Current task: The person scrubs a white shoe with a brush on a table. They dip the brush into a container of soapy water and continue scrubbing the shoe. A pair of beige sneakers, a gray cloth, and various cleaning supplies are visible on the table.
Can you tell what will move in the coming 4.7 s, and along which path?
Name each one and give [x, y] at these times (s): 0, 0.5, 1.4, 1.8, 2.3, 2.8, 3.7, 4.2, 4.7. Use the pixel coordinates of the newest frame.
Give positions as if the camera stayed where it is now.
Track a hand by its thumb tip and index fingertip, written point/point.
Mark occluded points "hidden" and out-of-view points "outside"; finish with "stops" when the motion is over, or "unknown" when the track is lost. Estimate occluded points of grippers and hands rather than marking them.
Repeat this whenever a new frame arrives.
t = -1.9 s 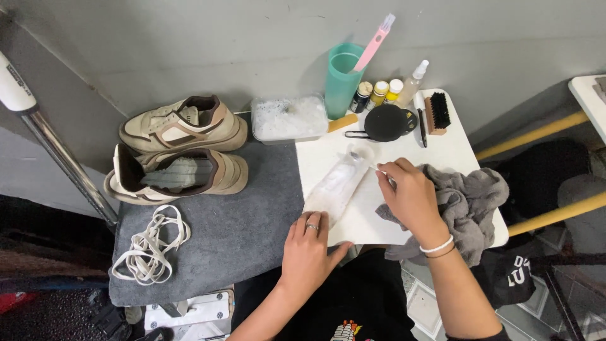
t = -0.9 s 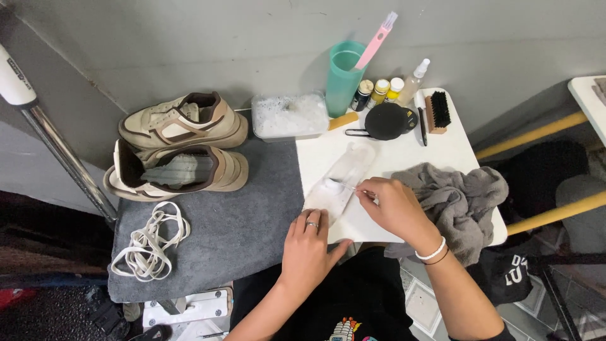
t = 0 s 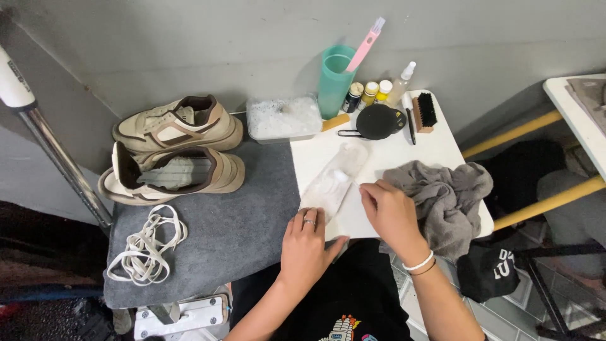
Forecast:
white toothbrush: [355, 184] [333, 192] [328, 142] [329, 121] [334, 129] [309, 132] [301, 145] [292, 141] [301, 145]
right hand: [364, 192]/[364, 195] [340, 196]/[339, 210] [342, 160]/[338, 146] [340, 130]/[332, 130] [348, 141]/[342, 130] [326, 150]/[317, 137] [304, 157]/[305, 159] [294, 150]/[297, 150] [301, 150]/[303, 145]

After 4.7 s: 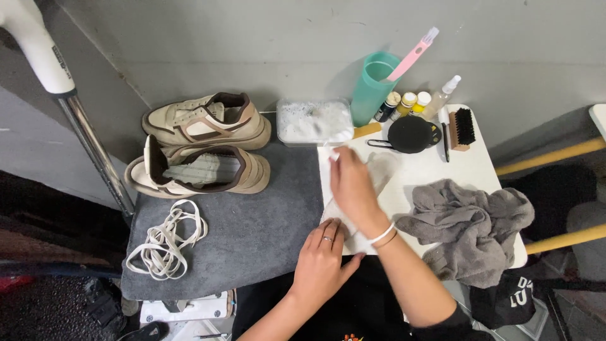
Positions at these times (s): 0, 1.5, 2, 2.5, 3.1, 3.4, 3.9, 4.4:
white toothbrush: [331, 153] [378, 194] [378, 189] [383, 188] [366, 202] [382, 189] stops
right hand: [331, 159]/[333, 153] [389, 208]/[379, 196] [389, 201]/[379, 192] [395, 203]/[385, 190] [379, 216]/[369, 201] [391, 202]/[383, 189] stops

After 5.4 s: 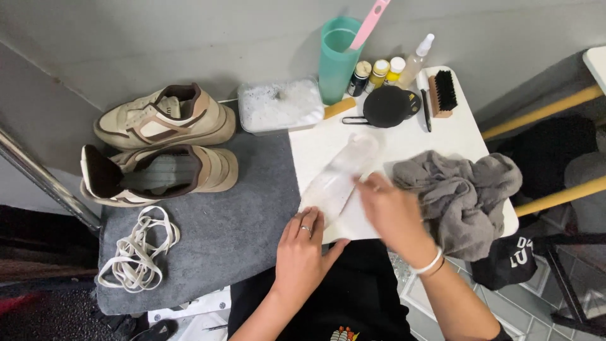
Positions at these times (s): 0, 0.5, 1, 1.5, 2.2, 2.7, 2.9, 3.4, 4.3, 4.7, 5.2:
white toothbrush: [352, 177] [341, 189] [345, 184] [346, 184] [347, 190] [346, 193] [357, 184] [355, 179] [338, 189] [353, 179] [355, 177]
right hand: [364, 190]/[354, 177] [355, 201]/[342, 188] [359, 194]/[348, 182] [362, 195]/[350, 181] [366, 202]/[349, 187] [365, 207]/[350, 191] [374, 193]/[359, 181] [368, 192]/[358, 177] [357, 205]/[342, 189] [373, 195]/[356, 177] [375, 189]/[358, 175]

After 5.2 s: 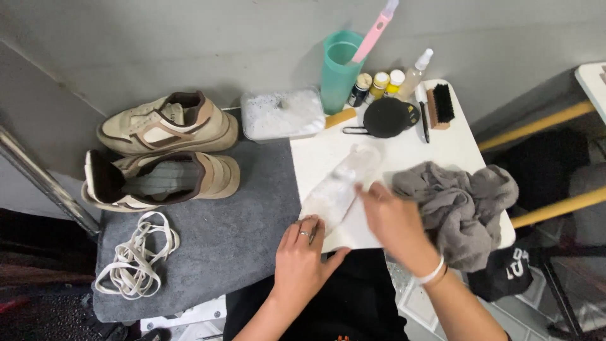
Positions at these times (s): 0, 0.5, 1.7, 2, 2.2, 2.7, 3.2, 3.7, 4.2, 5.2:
white toothbrush: [354, 186] [355, 185] [347, 197] [353, 189] [335, 206] [333, 204] [336, 204] [338, 208] [342, 207] [352, 210]
right hand: [374, 198]/[358, 183] [365, 195]/[355, 184] [365, 213]/[348, 196] [373, 201]/[356, 188] [354, 230]/[341, 204] [357, 229]/[339, 204] [358, 225]/[342, 206] [357, 231]/[343, 209] [361, 226]/[346, 208] [365, 226]/[353, 209]

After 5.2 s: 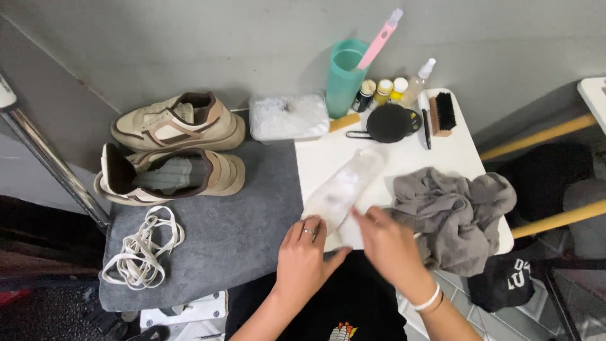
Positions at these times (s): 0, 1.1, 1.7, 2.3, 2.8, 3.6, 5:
white toothbrush: [351, 209] [354, 190] [342, 199] [341, 199] [340, 200] [349, 190] [355, 210]
right hand: [363, 226]/[353, 208] [365, 201]/[355, 193] [359, 217]/[345, 200] [358, 211]/[343, 198] [361, 217]/[341, 199] [370, 200]/[351, 188] [369, 223]/[357, 210]

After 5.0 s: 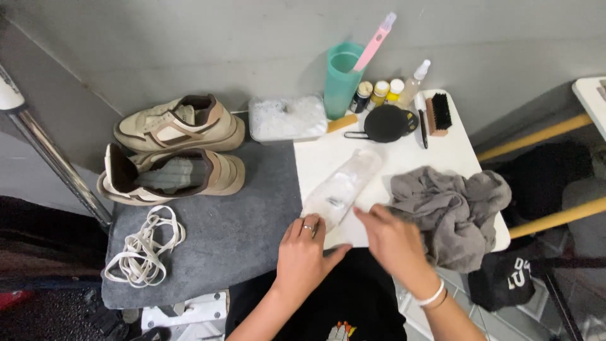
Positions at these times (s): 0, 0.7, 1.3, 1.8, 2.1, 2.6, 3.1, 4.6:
white toothbrush: [353, 209] [348, 210] [365, 199] [354, 190] [348, 190] [346, 189] [340, 198] [351, 202]
right hand: [367, 221]/[355, 209] [362, 225]/[352, 211] [380, 212]/[369, 203] [366, 202]/[356, 194] [363, 204]/[352, 190] [364, 204]/[350, 190] [362, 206]/[347, 192] [365, 218]/[353, 202]

